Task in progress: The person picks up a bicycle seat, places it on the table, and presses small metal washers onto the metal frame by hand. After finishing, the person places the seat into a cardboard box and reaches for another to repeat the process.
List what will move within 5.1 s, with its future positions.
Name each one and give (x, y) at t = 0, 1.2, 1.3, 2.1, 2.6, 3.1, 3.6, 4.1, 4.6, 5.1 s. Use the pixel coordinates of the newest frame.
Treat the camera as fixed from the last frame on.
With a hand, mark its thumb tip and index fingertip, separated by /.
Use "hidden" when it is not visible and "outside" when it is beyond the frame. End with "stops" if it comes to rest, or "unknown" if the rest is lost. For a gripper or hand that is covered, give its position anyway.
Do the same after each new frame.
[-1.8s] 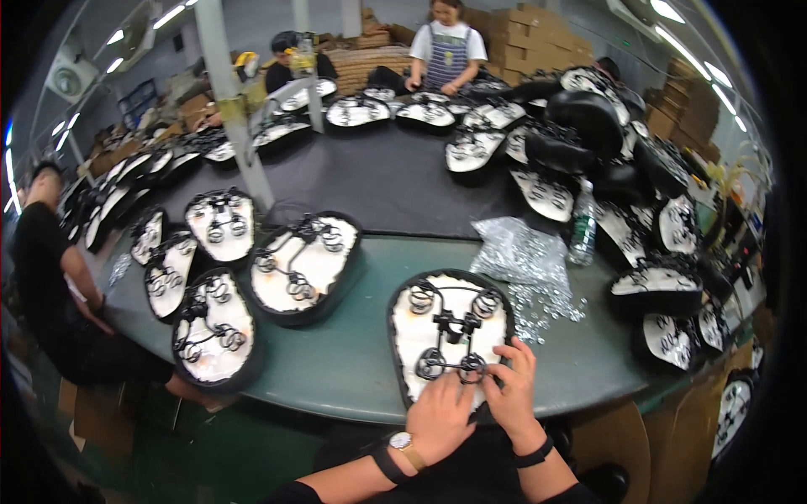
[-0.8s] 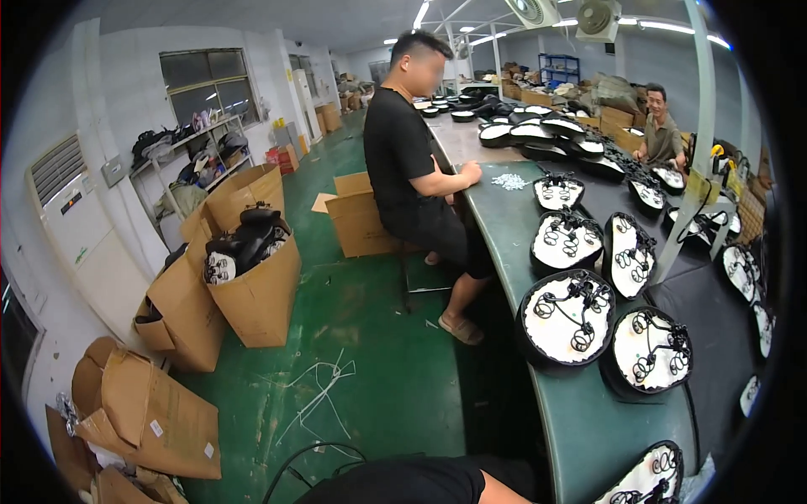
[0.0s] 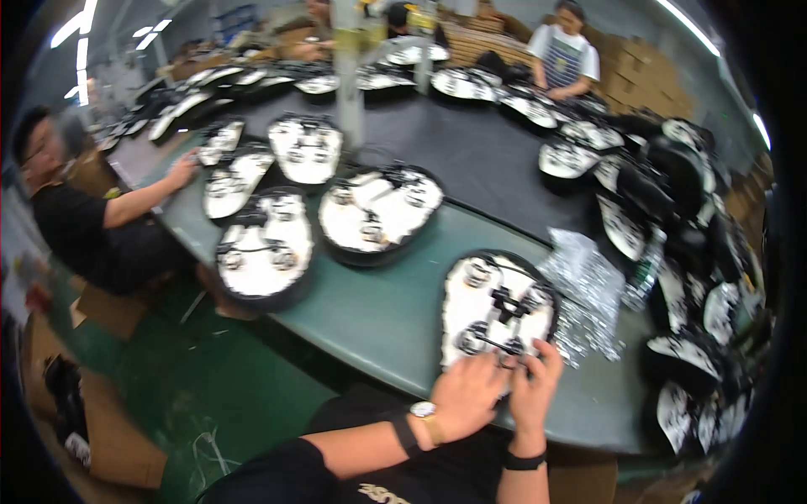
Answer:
bicycle seat with white underside and black springs: (497, 318) (481, 296) (480, 296) (481, 295) (482, 296) (484, 307) (498, 330) stops
small metal washer: hidden hidden hidden hidden hidden (555, 349) (544, 374) (481, 407) (477, 370) hidden
left hand: (493, 405)/(510, 361) (461, 376)/(472, 326) (460, 376)/(472, 327) (461, 372)/(474, 328) (456, 371)/(470, 324) (436, 391)/(437, 381) (477, 427)/(477, 419) (468, 414)/(481, 405) (452, 364)/(455, 354) (456, 362)/(463, 352)
right hand: (517, 367)/(519, 363) (460, 372)/(480, 339) (460, 373)/(480, 339) (463, 371)/(482, 339) (475, 365)/(481, 344) (542, 381)/(554, 357) (542, 385)/(544, 379) (482, 411)/(477, 411) (475, 386)/(479, 371) (469, 382)/(476, 362)

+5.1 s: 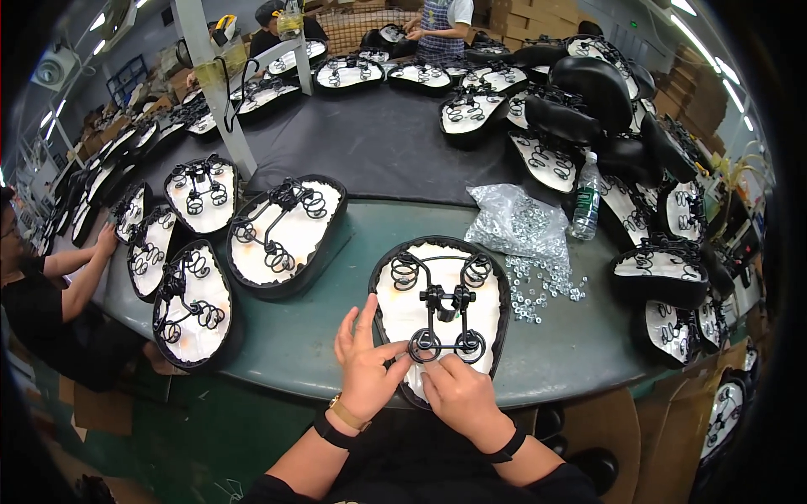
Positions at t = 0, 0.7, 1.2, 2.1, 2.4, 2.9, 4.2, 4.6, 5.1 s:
left hand: (407, 360)/(409, 348) (409, 373)/(403, 354) (393, 365)/(387, 340) (437, 393)/(420, 350) (430, 382)/(420, 355) (428, 381)/(419, 347) (418, 388)/(408, 346) (418, 387)/(407, 353) (417, 392)/(412, 361)
right hand: (426, 376)/(424, 355) (424, 378)/(424, 363) (417, 378)/(418, 372) (434, 372)/(425, 346) (434, 371)/(425, 354) (431, 370)/(432, 369) (419, 379)/(418, 366) (422, 382)/(419, 371) (486, 357)/(498, 326)

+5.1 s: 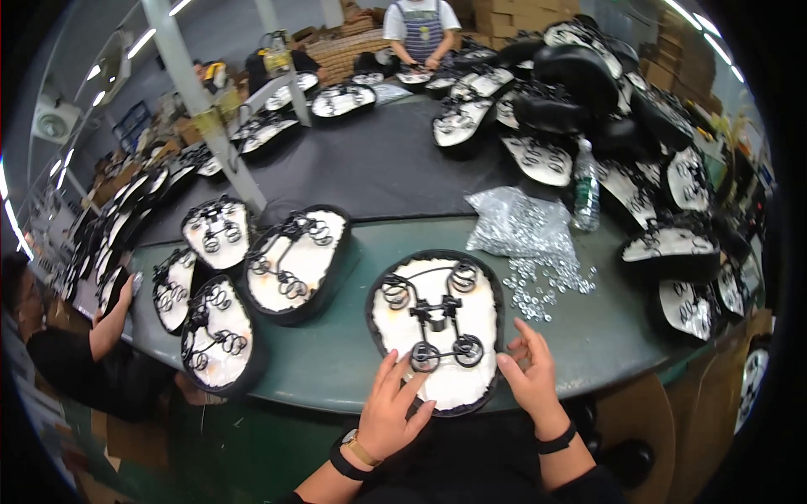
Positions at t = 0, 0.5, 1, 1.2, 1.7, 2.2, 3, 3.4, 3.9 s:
bicycle seat with white underside and black springs: (435, 328) (477, 357) (680, 406) (641, 439) (602, 419) stops
bicycle seat with white underside and black springs: (296, 263) (296, 263) (303, 265) (348, 299) (361, 312) (426, 327) (422, 324) (419, 321) (409, 320)
small metal washer: hidden hidden hidden hidden hidden (530, 309) (512, 354) (480, 356) (467, 348)
left hand: (431, 400)/(424, 371) (360, 348)/(337, 316) (305, 315)/(301, 306) (387, 345)/(391, 340) (389, 385)/(389, 368) (455, 411)/(463, 391) (455, 406)/(462, 382) (465, 400)/(453, 355) (442, 404)/(445, 354)
right hand: (498, 361)/(507, 329) (533, 405)/(521, 385) (651, 462)/(651, 450) (634, 469)/(625, 461) (652, 399)/(655, 387) (528, 341)/(527, 315) (514, 363)/(518, 354) (485, 362)/(486, 354) (473, 355)/(472, 349)

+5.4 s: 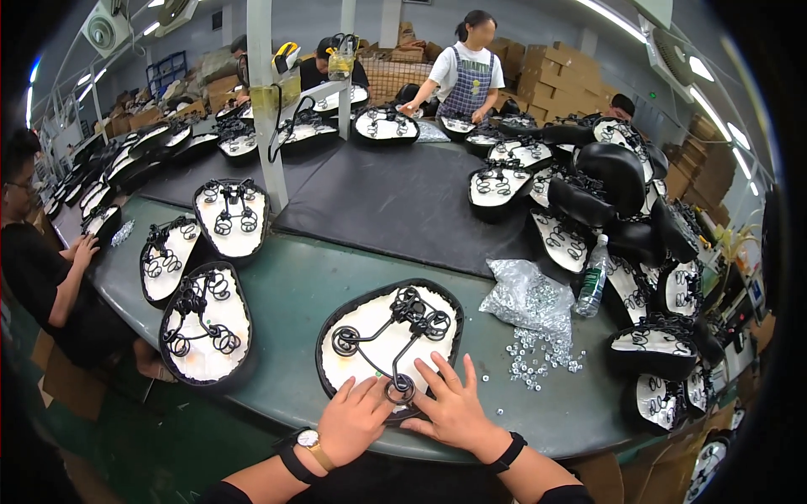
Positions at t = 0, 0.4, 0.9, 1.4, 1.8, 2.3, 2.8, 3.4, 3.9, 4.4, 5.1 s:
bicycle seat with white underside and black springs: (391, 345) (390, 345) (389, 345) (389, 345) (392, 346) (428, 367) (429, 366) (429, 366) (432, 363) stops
small metal washer: (499, 411) (499, 411) (499, 411) (499, 411) (499, 411) (499, 415) (424, 443) (392, 441) (411, 404) hidden hidden
left hand: (383, 423)/(396, 394) (409, 431)/(400, 387) (399, 425)/(398, 387) (397, 423)/(394, 383) (384, 433)/(391, 393) (441, 451)/(438, 443) (416, 452)/(424, 442) (386, 442)/(393, 441) (385, 431)/(388, 405) (376, 429)/(392, 394) (367, 419)/(385, 383)
right hand: (403, 425)/(408, 393) (406, 424)/(409, 394) (402, 423)/(411, 393) (409, 423)/(413, 393) (473, 409)/(473, 393) (501, 416)/(503, 411) (426, 445)/(423, 449) (402, 450)/(397, 439) (410, 404)/(414, 397) (397, 387)/(394, 388) (390, 392)/(382, 383)

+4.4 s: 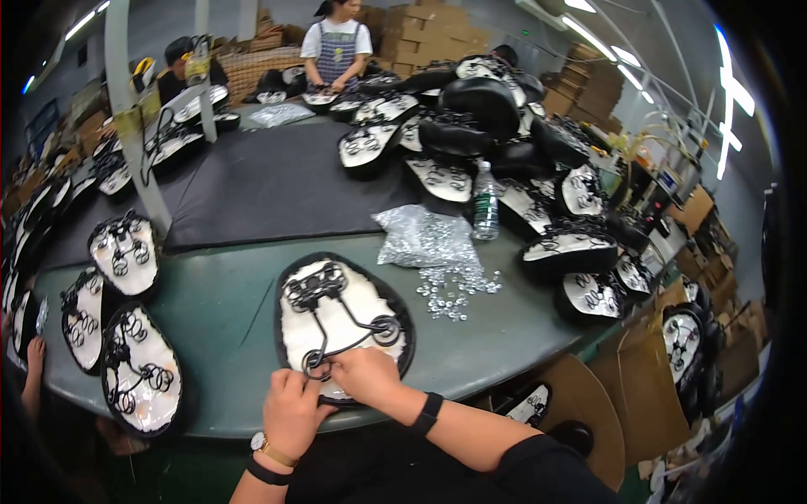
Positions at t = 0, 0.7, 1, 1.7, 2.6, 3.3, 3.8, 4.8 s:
bicycle seat with white underside and black springs: (343, 325) (348, 326) (344, 322) (342, 325) (350, 321) (341, 339) (353, 349) (361, 339)
small metal washer: (409, 324) (409, 324) (409, 324) (409, 324) (409, 324) (409, 324) (434, 339) (363, 371)
left hand: (331, 411)/(328, 372) (318, 405)/(318, 364) (311, 402)/(316, 363) (331, 406)/(317, 362) (341, 407)/(320, 368) (302, 397)/(295, 381) (342, 424)/(330, 410) (354, 411)/(356, 378)
right hand: (331, 363)/(330, 365) (326, 371)/(316, 365) (308, 397)/(317, 374) (315, 410)/(322, 380) (336, 396)/(335, 374) (419, 361)/(417, 343) (439, 353)/(436, 342) (367, 374)/(366, 370)

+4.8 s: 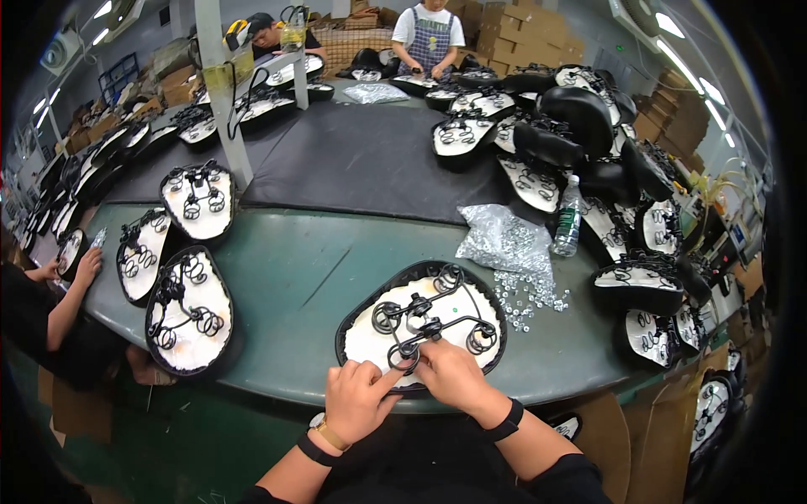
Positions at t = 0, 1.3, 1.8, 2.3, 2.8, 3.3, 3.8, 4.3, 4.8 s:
bicycle seat with white underside and black springs: (422, 326) (414, 329) (416, 329) (419, 329) (418, 328) (400, 316) stops
small metal washer: hidden hidden hidden hidden hidden (499, 350) (459, 370) (398, 389) (413, 364)
left hand: (394, 396)/(407, 364) (398, 383)/(405, 362) (404, 396)/(400, 367) (400, 397)/(392, 353) (335, 384)/(341, 373) (444, 398)/(437, 394) (405, 399)/(387, 366) (386, 400)/(394, 391) (378, 365)/(377, 358)
right hand: (418, 362)/(417, 358) (414, 393)/(421, 366) (411, 396)/(415, 368) (414, 397)/(414, 374) (509, 349)/(510, 334) (504, 361)/(505, 348) (463, 372)/(465, 367) (397, 391)/(399, 390) (416, 373)/(413, 361)

